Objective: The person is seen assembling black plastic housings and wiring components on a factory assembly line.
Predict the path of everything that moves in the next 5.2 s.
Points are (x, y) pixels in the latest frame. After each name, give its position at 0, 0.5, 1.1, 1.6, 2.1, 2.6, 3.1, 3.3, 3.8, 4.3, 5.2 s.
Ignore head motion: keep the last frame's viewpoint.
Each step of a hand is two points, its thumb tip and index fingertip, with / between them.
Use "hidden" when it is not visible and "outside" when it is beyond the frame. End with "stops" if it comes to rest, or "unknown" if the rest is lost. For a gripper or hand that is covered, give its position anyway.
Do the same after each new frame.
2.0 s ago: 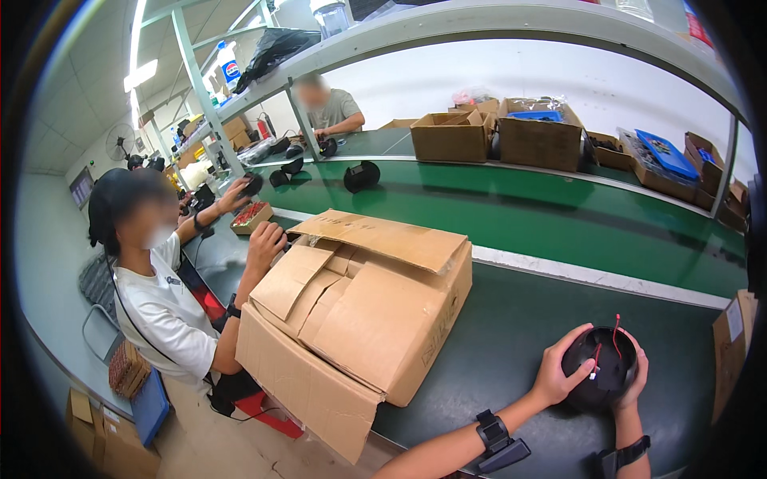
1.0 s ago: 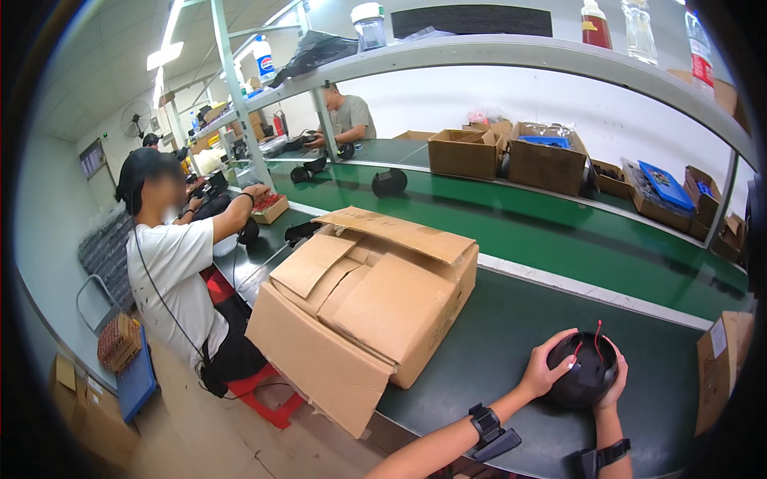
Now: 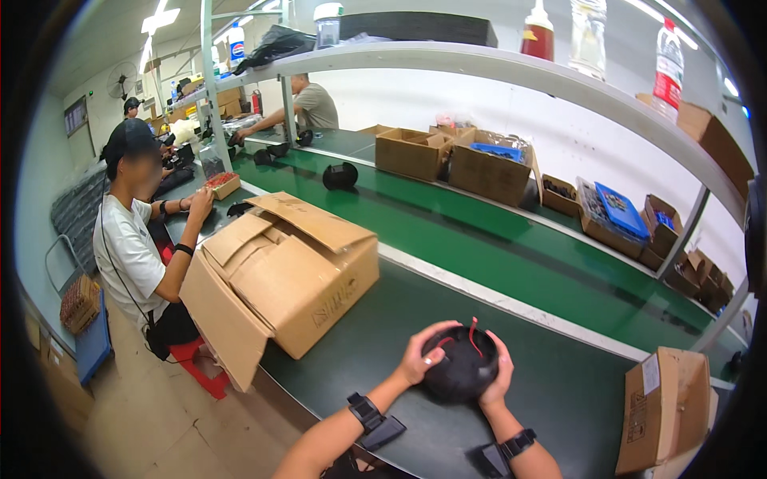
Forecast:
round black housing with red wires: (459, 364) (470, 364) (470, 363) (473, 358) (533, 315) (588, 273) stops
left hand: (445, 351)/(457, 323) (436, 343)/(448, 319) (435, 340)/(446, 317) (437, 333)/(446, 312) (424, 323)/(435, 313) (444, 335)/(457, 335) (458, 330)/(468, 333) (448, 329)/(454, 327) (462, 357)/(465, 359) outside outside
right hand: (505, 353)/(490, 333) (497, 344)/(481, 327) (495, 340)/(479, 324) (498, 334)/(482, 318) (551, 309)/(536, 298) (604, 288)/(608, 283) (609, 304)/(611, 305) (585, 322)/(582, 319) outside outside (501, 459)/(496, 462)

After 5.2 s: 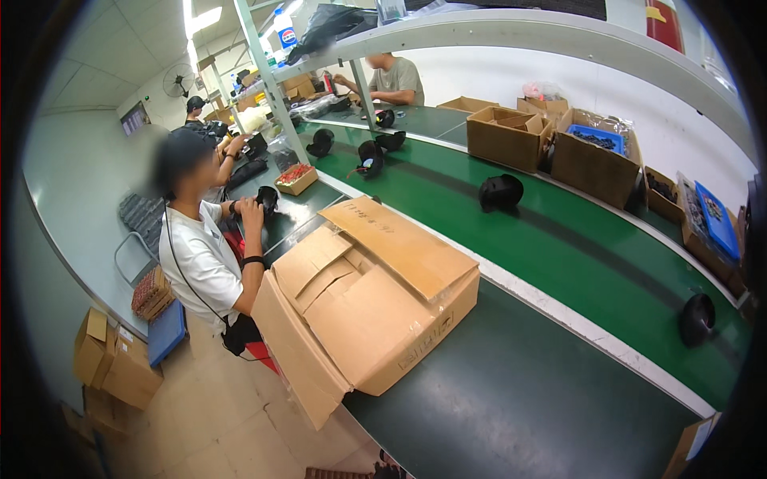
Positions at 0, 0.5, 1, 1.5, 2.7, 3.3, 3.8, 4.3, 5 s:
left hand: (355, 478)/outside outside outside outside (387, 457)/(390, 456) (371, 469)/(378, 468) (369, 437)/(374, 441) (428, 434)/(427, 431) (437, 419)/(422, 421)
right hand: outside outside outside outside/(555, 477) (555, 478)/(556, 469) outside unknown

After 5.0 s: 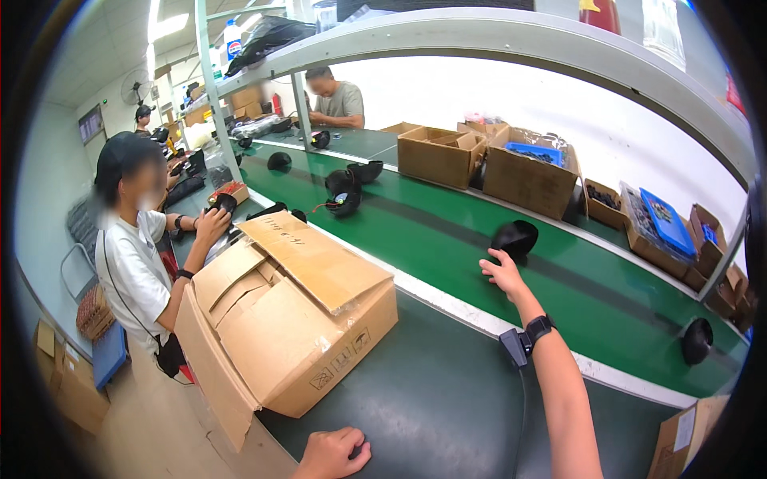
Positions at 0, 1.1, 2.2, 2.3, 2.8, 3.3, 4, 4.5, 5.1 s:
empty black plastic half shell: (514, 239) (520, 409) (537, 362) (534, 365) (532, 363) (530, 362) (526, 378) (525, 403) (527, 420)
left hand: (370, 444)/(354, 446) (493, 361)/(515, 361) (499, 358)/(512, 337) (501, 358)/(512, 338) (499, 361)/(508, 337) (496, 361)/(504, 337) (499, 367)/(500, 345) (500, 370)/(496, 345) (489, 359)/(491, 359)
right hand: (480, 262)/(486, 252) (574, 393)/(574, 405) (548, 383)/(568, 359) (548, 384)/(564, 360) (538, 393)/(562, 358) (555, 386)/(564, 366) (552, 395)/(563, 377) (570, 390)/(574, 374) (562, 387)/(546, 392)

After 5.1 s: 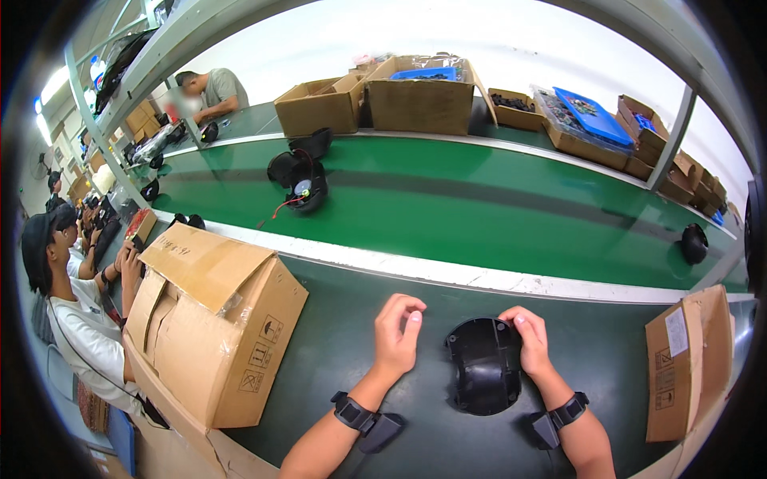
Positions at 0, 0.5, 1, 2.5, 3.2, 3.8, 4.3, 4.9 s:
empty black plastic half shell: (484, 364) (483, 365) (482, 367) (488, 381) stops
black half shell with red wires: (307, 192) (307, 192) (307, 192) (307, 192) (371, 193) (428, 324) (451, 315) (470, 299)
left hand: (415, 310)/(421, 307) (434, 315)/(430, 312) (435, 313)/(430, 311) (413, 288)/(414, 289) (419, 297)/(416, 303) (428, 317)/(435, 273) (437, 284)/(456, 267) (464, 275)/(470, 257)
right hand: (514, 317)/(498, 326) (511, 319)/(497, 325) (515, 319)/(503, 324) (525, 304)/(516, 309) (389, 214)/(380, 205) (467, 261)/(458, 278) (483, 285)/(479, 280) (495, 282)/(497, 280)

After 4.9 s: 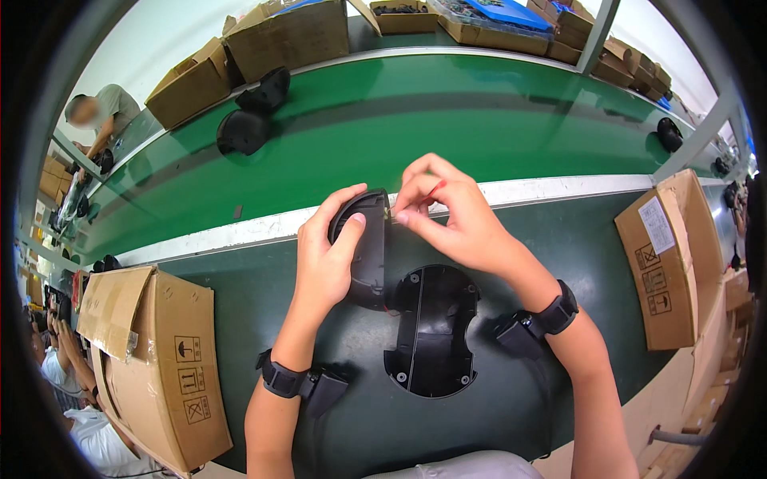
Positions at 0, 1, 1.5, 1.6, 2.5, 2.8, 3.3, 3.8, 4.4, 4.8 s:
empty black plastic half shell: (433, 332) (433, 332) (433, 332) (433, 332) (433, 332) (433, 332) (433, 332) (433, 332) (433, 332) (480, 347)
black half shell with red wires: (363, 250) (347, 243) (348, 244) (353, 246) (376, 256) (384, 253) (390, 270) (389, 264) stops
left hand: (358, 215)/(364, 189) (340, 211)/(343, 184) (345, 208)/(344, 183) (347, 209)/(350, 187) (362, 246)/(392, 196) (363, 248)/(393, 208) (374, 243)/(398, 215) (380, 233)/(379, 250) (380, 232)/(385, 215) (375, 232)/(380, 243)
right hand: (400, 214)/(403, 210) (398, 254)/(398, 253) (386, 271)/(398, 264) (384, 266)/(395, 262) (412, 229)/(415, 212) (412, 224)/(416, 216) (399, 237)/(407, 223) (406, 210)/(408, 193) (407, 234)/(404, 195) (478, 399)/(455, 319)

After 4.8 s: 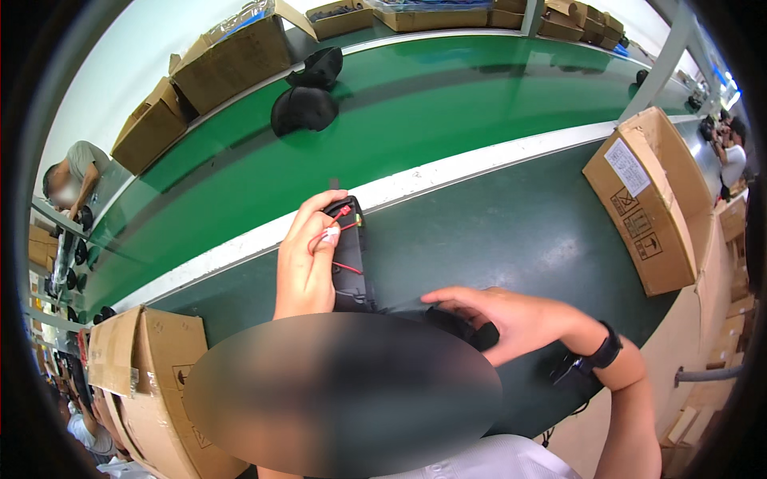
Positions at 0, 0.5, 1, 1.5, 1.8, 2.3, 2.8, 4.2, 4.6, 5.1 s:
empty black plastic half shell: (458, 326) (498, 276) (479, 266) (464, 258) (405, 255) (410, 257) (391, 224) (354, 120) stops
black half shell with red wires: (346, 255) (357, 242) (338, 223) (348, 243) (364, 265) (369, 267) (354, 236) (320, 124) stops
pair of black plastic shells: (308, 93) (308, 93) (308, 93) (308, 93) (308, 93) (308, 93) (308, 93) (393, 65) (418, 64) (664, 125)
left hand: (330, 232)/(338, 241) (338, 224)/(341, 239) (330, 226)/(335, 208) (333, 229)/(341, 240) (343, 234)/(353, 243) (342, 229)/(359, 224) (340, 209)/(317, 183) (286, 197)/(295, 202) (292, 196)/(301, 202) (281, 194)/(296, 201)
right hand: (467, 378)/(429, 301) (512, 310)/(527, 252) (483, 318)/(478, 284) (454, 289)/(456, 223) (419, 261)/(412, 201) (414, 238)/(395, 200) (412, 190)/(417, 173) (404, 102)/(390, 43) (436, 98)/(415, 54) (646, 126)/(678, 117)

